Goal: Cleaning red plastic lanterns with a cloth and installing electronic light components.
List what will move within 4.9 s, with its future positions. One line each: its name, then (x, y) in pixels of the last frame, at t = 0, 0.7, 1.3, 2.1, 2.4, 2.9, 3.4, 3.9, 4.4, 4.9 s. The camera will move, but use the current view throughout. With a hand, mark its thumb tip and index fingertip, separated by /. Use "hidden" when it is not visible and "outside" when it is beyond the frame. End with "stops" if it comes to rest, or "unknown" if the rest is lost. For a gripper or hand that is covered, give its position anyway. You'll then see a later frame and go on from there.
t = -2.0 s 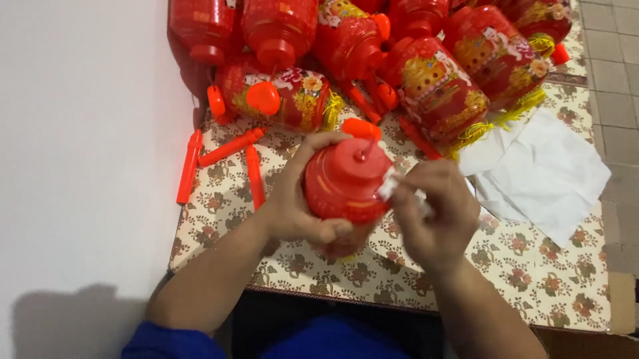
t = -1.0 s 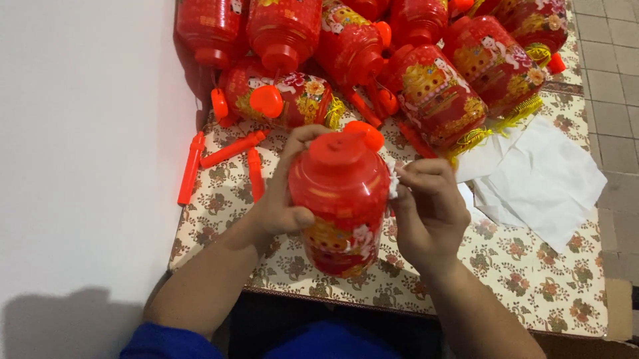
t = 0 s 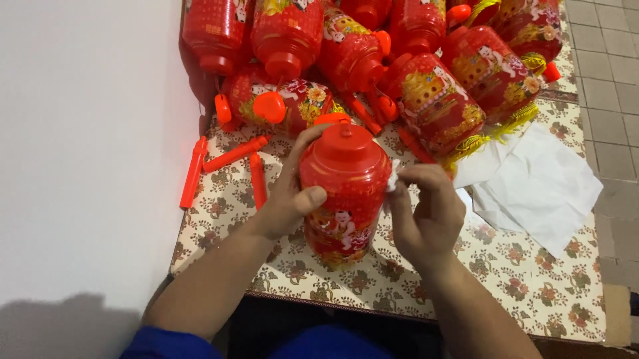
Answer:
small crumpled white wipe: (393, 177) (381, 186) (386, 182) (374, 205) (387, 194) (385, 189) (382, 183) (388, 175) (389, 180) (380, 154)
left hand: (329, 192)/(335, 125) (343, 200)/(345, 137) (337, 199)/(341, 134) (311, 191)/(333, 130) (321, 194)/(341, 125) (336, 217)/(350, 138) (333, 187)/(335, 130) (341, 190)/(338, 133) (345, 199)/(340, 137) (341, 189)/(335, 132)
right hand: (397, 181)/(399, 174) (393, 189)/(385, 180) (399, 186)/(390, 173) (385, 213)/(384, 208) (390, 197)/(395, 191) (400, 180)/(385, 170) (398, 192)/(384, 173) (404, 175)/(387, 170) (404, 182)/(384, 165) (383, 200)/(379, 156)

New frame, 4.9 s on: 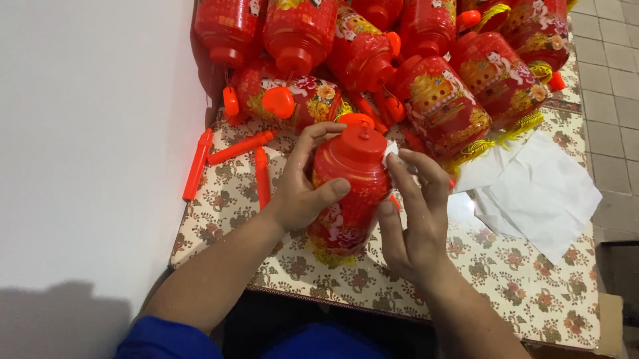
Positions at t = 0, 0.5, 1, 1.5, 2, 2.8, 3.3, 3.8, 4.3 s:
small crumpled white wipe: (390, 153) (384, 171) (393, 152) (391, 151) (391, 148) (392, 151) (390, 149) stops
left hand: (351, 186)/(346, 129) (355, 193)/(348, 134) (354, 194)/(347, 133) (355, 202)/(348, 135) (358, 197)/(349, 135) stops
right hand: (391, 199)/(389, 155) (390, 214)/(376, 180) (401, 194)/(395, 157) (407, 191)/(394, 162) (404, 193)/(394, 157) stops

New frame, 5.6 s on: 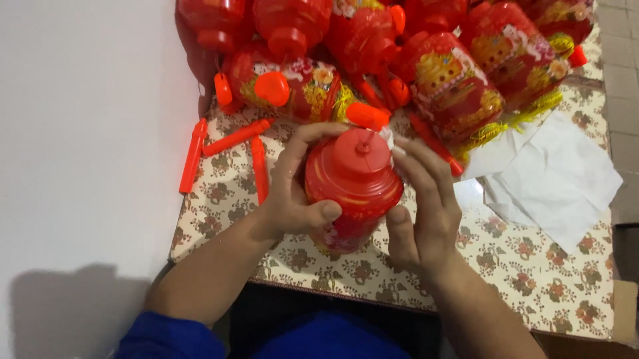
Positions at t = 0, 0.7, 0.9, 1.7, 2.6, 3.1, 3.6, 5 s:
red plastic lantern with yellow tassel: (351, 189) (343, 184) (346, 185) (350, 187) (348, 194) (346, 197) (345, 183) (355, 172)
small crumpled white wipe: (388, 141) (387, 176) (384, 188) (392, 181) (386, 192) (400, 170) (376, 193) (393, 184)
left hand: (346, 216)/(346, 128) (325, 190)/(331, 114) (336, 191)/(337, 117) (354, 202)/(343, 126) (351, 215)/(349, 122) (348, 201)/(351, 124) (347, 206)/(340, 110) (353, 216)/(343, 118)
right hand: (400, 212)/(394, 152) (398, 203)/(385, 177) (386, 199)/(381, 191) (403, 185)/(397, 170) (389, 201)/(388, 188) (414, 177)/(406, 162) (383, 194)/(375, 194) (407, 183)/(398, 177)

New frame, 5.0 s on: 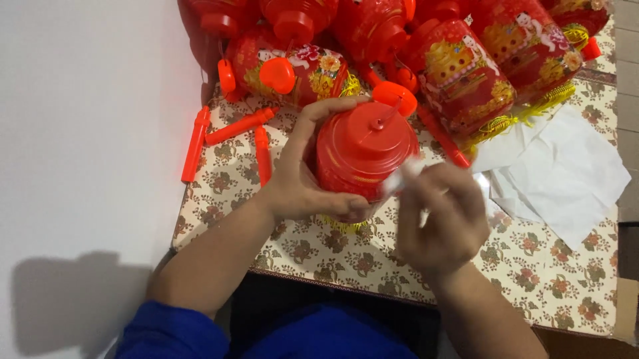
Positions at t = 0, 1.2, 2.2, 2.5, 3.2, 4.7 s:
red plastic lantern with yellow tassel: (363, 162) (349, 169) (343, 159) (333, 162) (347, 148) (360, 140)
small crumpled white wipe: (401, 176) (391, 160) (376, 180) (371, 194) (349, 227) (367, 191)
left hand: (361, 207)/(352, 105) (345, 183)/(349, 97) (326, 157)/(330, 82) (282, 124)/(321, 93) (319, 121)/(329, 90) (355, 181)/(328, 77)
right hand: (416, 175)/(408, 167) (402, 188)/(398, 146) (383, 185)/(383, 177) (381, 201)/(384, 199) (360, 235)/(347, 233) (375, 193)/(380, 199)

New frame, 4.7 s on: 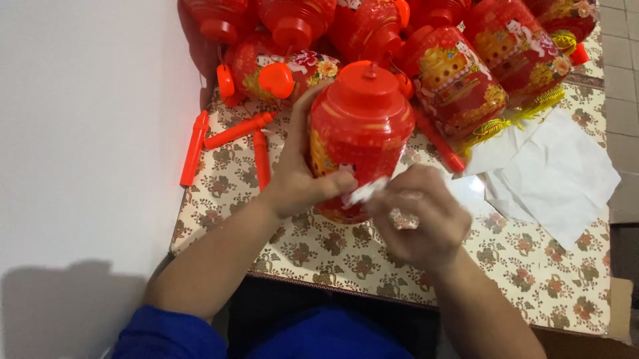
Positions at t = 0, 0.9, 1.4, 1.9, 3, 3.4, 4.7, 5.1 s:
red plastic lantern with yellow tassel: (358, 143) (365, 160) (355, 155) (355, 155) (348, 158) (351, 167) (349, 166) (353, 181)
small crumpled white wipe: (365, 192) (413, 174) (400, 173) (377, 193) (384, 178) (368, 197) (389, 177) (412, 161)
left hand: (354, 183)/(326, 81) (367, 212)/(349, 102) (354, 194)/(336, 96) (358, 198)/(335, 95) (343, 182)/(331, 92) (347, 180)/(336, 97) (333, 154)/(336, 97) (335, 171)/(352, 108)
right hand: (373, 194)/(378, 200) (420, 175)/(426, 175) (398, 183)/(407, 180) (373, 197)/(383, 201) (384, 187)/(387, 187) (374, 204)/(379, 208) (397, 181)/(399, 178) (421, 169)/(421, 164)

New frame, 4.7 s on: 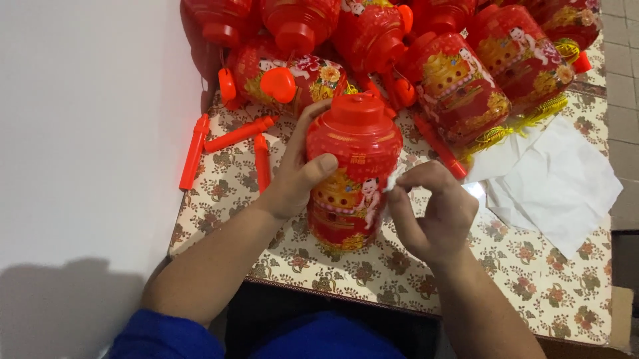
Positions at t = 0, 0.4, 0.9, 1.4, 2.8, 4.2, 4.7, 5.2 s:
red plastic lantern with yellow tassel: (350, 173) (355, 188) (349, 180) (355, 195) (352, 171) (335, 165) (356, 192) (359, 174)
small crumpled white wipe: (390, 183) (414, 168) (360, 226) (409, 174) (366, 196) (379, 184) (415, 169) (397, 181)
left hand: (334, 160)/(337, 102) (336, 178)/(354, 114) (331, 157)/(347, 104) (346, 177)/(362, 125) (346, 162)/(341, 106) (308, 134)/(321, 79) (345, 182)/(357, 114) (365, 213)/(351, 106)
right hand: (399, 187)/(401, 185) (423, 176)/(423, 171) (363, 230)/(366, 233) (410, 182)/(417, 175) (361, 205)/(364, 199) (381, 189)/(380, 175) (420, 179)/(420, 172) (393, 188)/(403, 183)

